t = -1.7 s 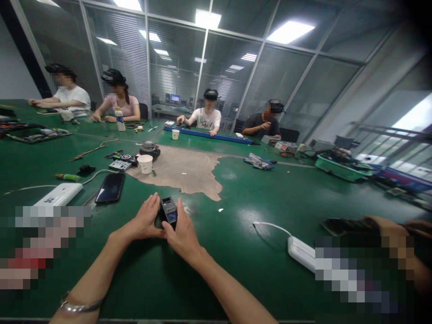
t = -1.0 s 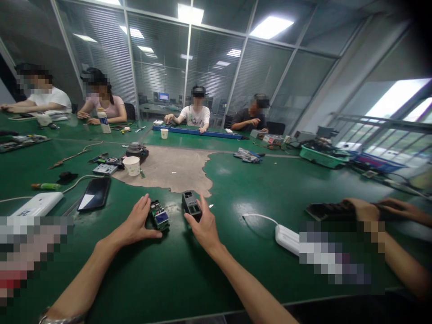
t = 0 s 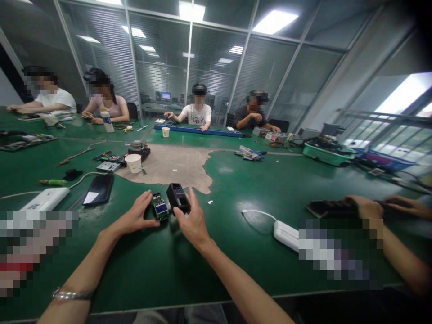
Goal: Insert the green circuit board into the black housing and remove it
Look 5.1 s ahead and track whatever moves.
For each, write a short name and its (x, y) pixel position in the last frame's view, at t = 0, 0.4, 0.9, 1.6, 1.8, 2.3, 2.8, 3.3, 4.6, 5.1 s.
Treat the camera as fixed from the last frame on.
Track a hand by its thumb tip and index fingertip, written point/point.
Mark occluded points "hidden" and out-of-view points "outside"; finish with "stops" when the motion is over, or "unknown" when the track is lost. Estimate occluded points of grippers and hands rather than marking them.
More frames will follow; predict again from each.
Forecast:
black housing: (178, 198) (159, 197) (157, 204) (185, 198) (185, 200) (186, 200) (159, 198) (158, 204) (185, 199) (187, 198)
right hand: (177, 209)/(190, 186) (156, 210)/(168, 184) (152, 217)/(167, 191) (182, 207)/(194, 188) (182, 210)/(195, 190) (184, 211)/(196, 191) (157, 209)/(170, 184) (154, 221)/(169, 193) (184, 208)/(195, 190) (184, 211)/(198, 190)

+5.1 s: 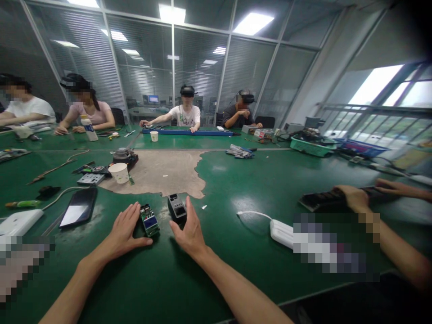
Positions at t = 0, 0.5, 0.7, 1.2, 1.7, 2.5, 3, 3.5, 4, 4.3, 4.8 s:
black housing: (177, 208) (169, 204) (153, 205) (145, 216) (145, 218) (173, 207) (175, 209) (156, 206) (143, 217) (146, 218) (148, 214)
left hand: (149, 238)/(142, 204) (148, 238)/(140, 205) (147, 241)/(133, 203) (146, 241)/(131, 203) (144, 241)/(135, 205) (146, 241)/(139, 208) stops
right hand: (174, 223)/(188, 197) (171, 215)/(184, 193) (154, 220)/(166, 193) (144, 233)/(157, 200) (143, 235)/(155, 205) (171, 218)/(183, 197) (172, 224)/(187, 199) (153, 220)/(167, 194) (141, 231)/(152, 201) (139, 237)/(156, 203) (143, 231)/(155, 203)

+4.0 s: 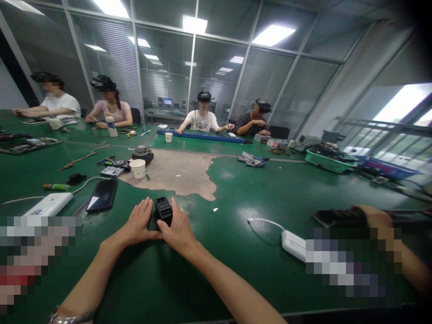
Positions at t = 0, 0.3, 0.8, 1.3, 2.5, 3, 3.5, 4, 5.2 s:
black housing: (163, 210) (165, 211) (168, 208) (187, 204) (168, 203) (163, 208) (166, 211) (170, 200) (188, 202)
right hand: (161, 222)/(171, 196) (159, 227)/(175, 198) (163, 222)/(174, 199) (184, 216)/(192, 196) (164, 213)/(175, 193) (161, 221)/(171, 196) (161, 226)/(175, 199) (167, 213)/(180, 189) (187, 212)/(199, 194)

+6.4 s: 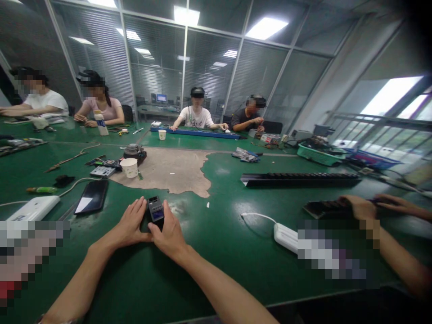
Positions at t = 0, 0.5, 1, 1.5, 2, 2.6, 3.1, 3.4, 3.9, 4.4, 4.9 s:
black housing: (156, 211) (179, 196) (181, 204) (182, 203) (156, 204) (155, 212) (157, 202) (176, 199) (181, 205) (182, 204) (158, 204)
right hand: (151, 227)/(165, 200) (175, 208)/(189, 187) (179, 218)/(191, 197) (179, 213)/(191, 193) (152, 214)/(165, 192) (150, 228)/(166, 197) (153, 217)/(169, 190) (174, 210)/(186, 188) (179, 218)/(192, 195) (181, 215)/(191, 194) (156, 214)/(167, 190)

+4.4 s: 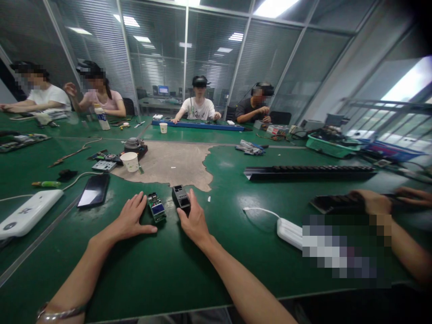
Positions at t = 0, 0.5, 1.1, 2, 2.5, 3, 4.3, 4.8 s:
black housing: (181, 199) (156, 198) (152, 206) (187, 199) (184, 197) (162, 194) (184, 197) (187, 199)
left hand: (154, 228)/(147, 196) (152, 230)/(145, 195) (152, 227)/(143, 190) (161, 222)/(153, 189) (158, 225)/(150, 185) (154, 229)/(145, 186) (158, 224)/(146, 185) (157, 219)/(153, 188)
right hand: (180, 210)/(191, 189) (154, 208)/(165, 184) (149, 221)/(162, 193) (183, 212)/(198, 189) (182, 209)/(195, 188) (158, 203)/(171, 181) (183, 209)/(194, 189) (183, 211)/(196, 190)

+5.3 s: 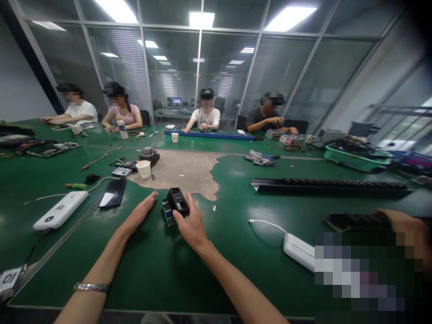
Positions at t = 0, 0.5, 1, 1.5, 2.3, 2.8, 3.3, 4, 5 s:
black housing: (178, 202) (166, 205) (167, 210) (183, 198) (191, 207) (173, 202) (167, 210) (183, 198) (189, 205)
left hand: (155, 197)/(159, 192) (152, 192)/(157, 191) (150, 192)/(156, 191) (166, 222)/(156, 191) (169, 226)/(159, 192) (160, 210)/(154, 189) (143, 193)/(151, 187) (167, 227)/(157, 191) (168, 228)/(160, 192)
right hand: (177, 212)/(188, 191) (164, 215)/(174, 192) (162, 223)/(176, 198) (181, 207)/(194, 188) (189, 218)/(201, 198) (171, 211)/(183, 191) (165, 223)/(175, 198) (180, 208)/(194, 188) (188, 216)/(197, 197)

